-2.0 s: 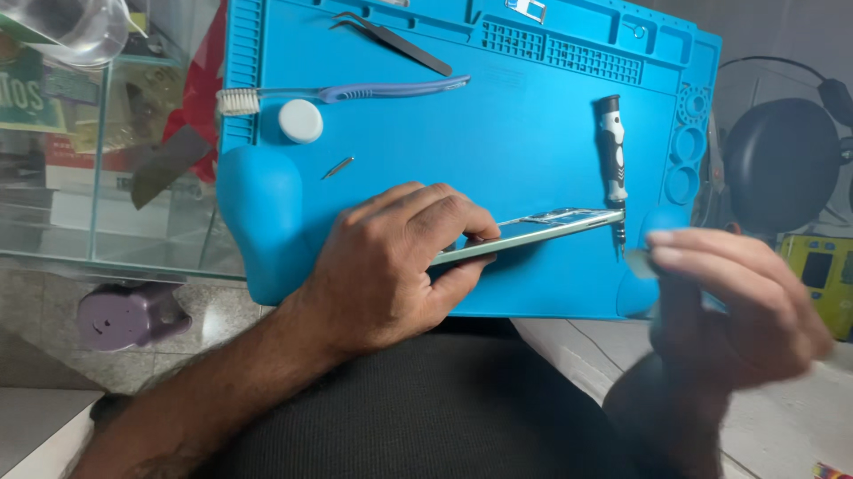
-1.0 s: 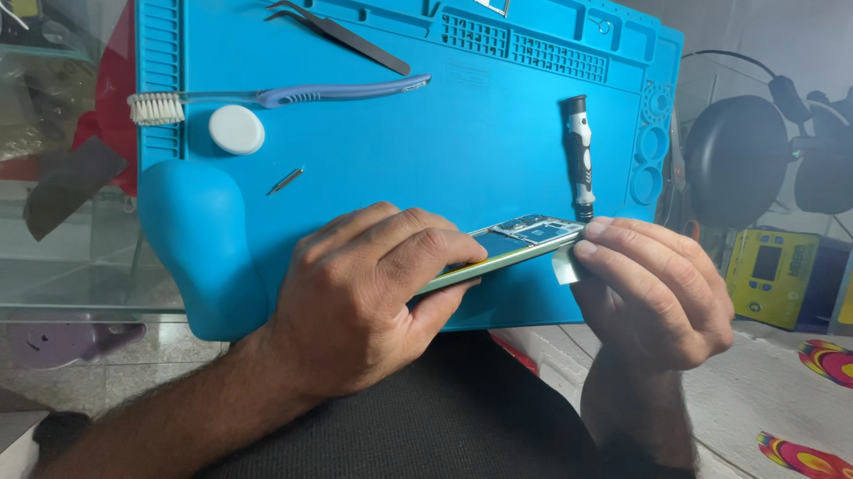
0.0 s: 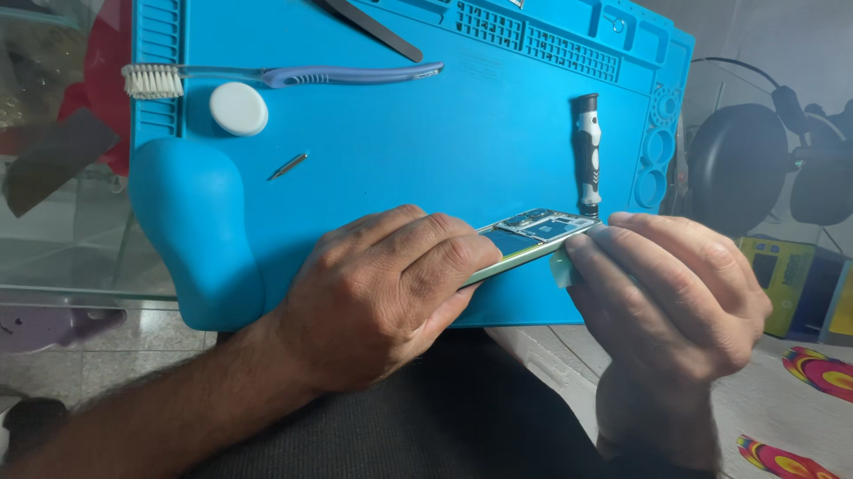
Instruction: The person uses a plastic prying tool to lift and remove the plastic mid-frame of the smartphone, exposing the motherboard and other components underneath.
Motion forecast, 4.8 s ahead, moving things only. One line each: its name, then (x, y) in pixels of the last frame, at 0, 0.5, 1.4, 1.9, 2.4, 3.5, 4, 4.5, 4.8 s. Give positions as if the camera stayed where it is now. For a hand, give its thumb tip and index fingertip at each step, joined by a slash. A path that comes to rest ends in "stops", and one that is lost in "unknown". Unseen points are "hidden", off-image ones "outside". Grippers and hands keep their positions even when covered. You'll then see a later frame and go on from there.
thin flat prying tool: (562, 267) (564, 291) (592, 266) (591, 267) (585, 265) (577, 263) (569, 265) (537, 283) (521, 287)
left hand: (476, 271)/(492, 254) (485, 272)/(492, 257) (481, 279)/(490, 251) (480, 270)/(489, 254) (484, 260)/(493, 255) (495, 265)/(493, 252) (495, 263)/(493, 253) (489, 265)/(498, 247) (488, 264)/(489, 257)
right hand: (573, 237)/(570, 249) (573, 262)/(573, 262) (586, 252)/(601, 245) (582, 240)/(599, 247) (583, 244)/(593, 250) (589, 239)/(584, 250) (579, 238)/(577, 252) (553, 260)/(550, 272) (538, 272)/(530, 282)

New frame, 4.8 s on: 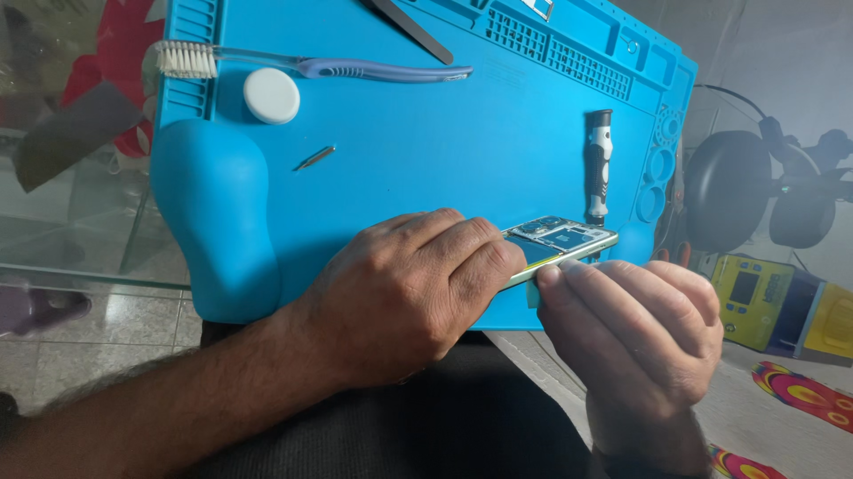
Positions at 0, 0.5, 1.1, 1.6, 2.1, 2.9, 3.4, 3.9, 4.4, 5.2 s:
light green smartphone with cracked screen: (504, 258) (506, 259) (504, 257) (497, 264) (492, 275) (510, 276) (509, 274) (510, 273) (508, 263) (507, 232)
thin flat prying tool: (534, 291) (529, 293) (502, 297) (464, 317) (451, 325) (588, 287) (594, 287) (594, 287) (625, 261) (619, 197)
left hand: (508, 266)/(507, 260) (509, 262)/(502, 266) (488, 275)/(463, 281) (470, 253)/(451, 275) (470, 259)/(448, 285) (455, 261)/(454, 285) (431, 270)/(460, 290) (427, 268)/(461, 290) (468, 284)/(470, 266) (465, 180)/(464, 206)
right hand: (552, 277)/(545, 287) (545, 280)/(540, 287) (518, 298)/(512, 287) (490, 310)/(478, 309) (479, 319)/(466, 315) (601, 262)/(596, 296) (604, 257)/(601, 274) (606, 257)/(607, 284) (609, 240)/(627, 249) (596, 188)/(629, 202)

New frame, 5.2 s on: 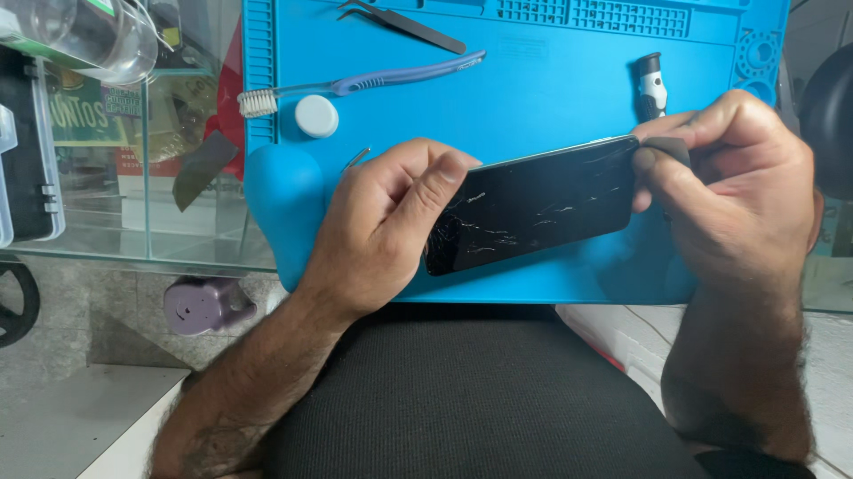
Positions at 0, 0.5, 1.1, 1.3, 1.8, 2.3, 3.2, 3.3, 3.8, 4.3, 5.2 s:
light green smartphone with cracked screen: (530, 206) (533, 198) (537, 205) (536, 204) (536, 193) (535, 193) (501, 257) (502, 258) (518, 226) (504, 223) (530, 226)
thin flat prying tool: (666, 153) (674, 149) (675, 154) (677, 152) (663, 132) (669, 131) (600, 323) (600, 323) (607, 257) (596, 249) (613, 245)
left hand: (455, 163)/(478, 187) (461, 182)/(488, 164) (435, 155)/(494, 172) (477, 186)/(488, 172) (501, 240)/(488, 150) (498, 234)/(488, 153) (481, 264)/(479, 286) (487, 269)/(489, 279) (516, 225)/(520, 223) (518, 194)/(495, 239) (575, 211)/(535, 234)
right hand: (641, 148)/(676, 156) (648, 143)/(686, 147) (649, 146)/(685, 151) (650, 144)/(687, 150) (636, 145)/(666, 147) (643, 143)/(669, 144) (585, 300)/(609, 303) (580, 304)/(607, 299) (616, 236)/(621, 243) (604, 231)/(608, 231) (638, 213)/(629, 229)

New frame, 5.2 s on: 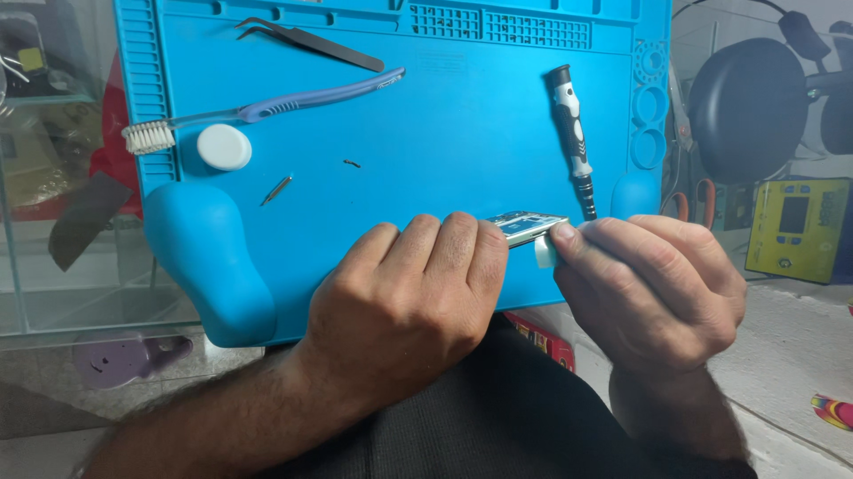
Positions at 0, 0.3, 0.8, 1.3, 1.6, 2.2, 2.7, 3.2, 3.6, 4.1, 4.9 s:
light green smartphone with cracked screen: (464, 242) (464, 240) (470, 242) (473, 244) (475, 248) (462, 266) (458, 265) (460, 260) (457, 250) (455, 240) (378, 213)
thin flat prying tool: (545, 250) (555, 247) (564, 244) (574, 256) (582, 266) (577, 322) (571, 309) (573, 286) (567, 266) (558, 247) (499, 276)
left hand: (505, 224)/(469, 249) (498, 223)/(470, 247) (500, 220)/(469, 241) (492, 228)/(470, 247) (501, 272)/(476, 255) (475, 285)/(456, 273) (475, 286)/(458, 274) (478, 283)/(460, 271) (472, 273)/(460, 266) (474, 273)/(455, 260) (352, 227)/(335, 170)
right hand: (564, 217)/(557, 234) (553, 221)/(561, 233) (561, 215)/(571, 223) (552, 229)/(558, 229) (562, 259)/(589, 242) (551, 305)/(588, 282) (551, 291)/(576, 271) (553, 267)/(576, 251) (553, 247)/(567, 232) (530, 229)/(558, 220) (489, 279)/(499, 276)

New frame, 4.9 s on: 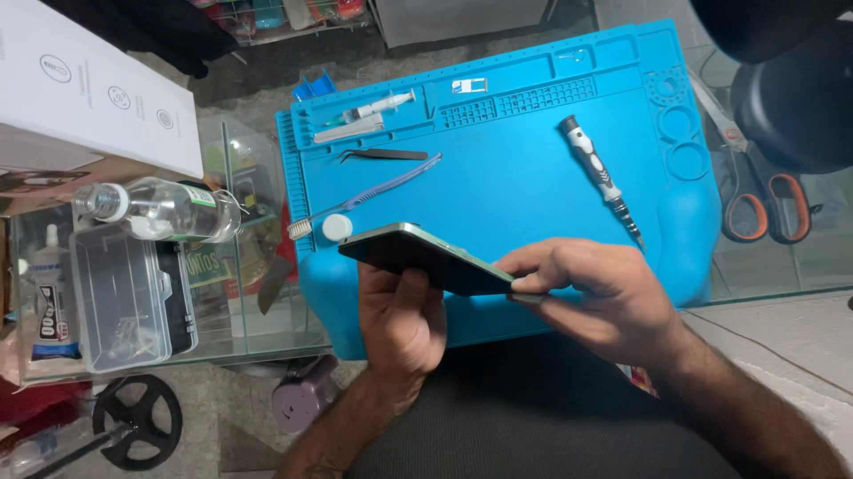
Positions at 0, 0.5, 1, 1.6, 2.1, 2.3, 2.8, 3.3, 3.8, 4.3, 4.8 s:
light green smartphone with cracked screen: (429, 261) (420, 305) (456, 288) (468, 282) (473, 285) (476, 277) (458, 258) (459, 268) (478, 342) (492, 293) (467, 318)
thin flat prying tool: (528, 297) (562, 281) (568, 266) (609, 223) (564, 282) (573, 269) (591, 236) (576, 246) (560, 256) (542, 266) hidden
left hand: (414, 273)/(401, 237) (424, 319)/(404, 296) (447, 302)/(423, 289) (467, 299)/(433, 291) (463, 296)/(439, 294) (445, 290)/(442, 288) (457, 280)/(426, 268) (448, 294)/(409, 277) (496, 345)/(493, 284) (543, 312)/(477, 235) (513, 340)/(458, 265)
right hand: (520, 300)/(528, 296) (557, 276)/(552, 271) (557, 270)/(556, 258) (612, 234)/(591, 235) (571, 257)/(566, 262) (572, 243)/(572, 252) (581, 228)/(586, 229) (554, 254)/(568, 246) (542, 338)/(551, 337) (554, 263)/(545, 257) (559, 267)/(547, 260)

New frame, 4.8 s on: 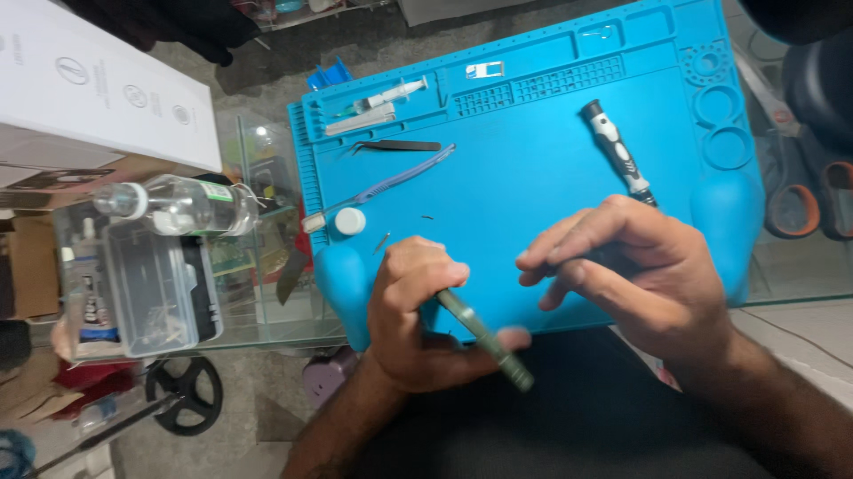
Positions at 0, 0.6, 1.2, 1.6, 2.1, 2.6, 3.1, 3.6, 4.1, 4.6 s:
light green smartphone with cracked screen: (469, 319) (378, 346) (458, 331) (483, 302) (503, 295) (506, 292) (496, 294) (489, 298) (495, 298) (499, 297)
thin flat prying tool: hidden hidden hidden hidden (605, 309) (616, 304) (613, 300) (612, 309) (625, 310) (637, 316)
left hand: (518, 343)/(461, 265) (334, 444)/(370, 309) (515, 361)/(460, 284) (542, 315)/(515, 293) (544, 296)/(549, 287) (545, 282)/(546, 285) (542, 277)/(532, 293) (530, 275)/(520, 311) stops
right hand: (568, 269)/(556, 260) (563, 265)/(555, 260) (576, 265)/(570, 261) (587, 313)/(580, 304) (616, 305)/(607, 299) (620, 307)/(619, 297) (604, 308)/(613, 294) (603, 321)/(612, 307) (615, 324)/(623, 314) (626, 348)/(624, 328)

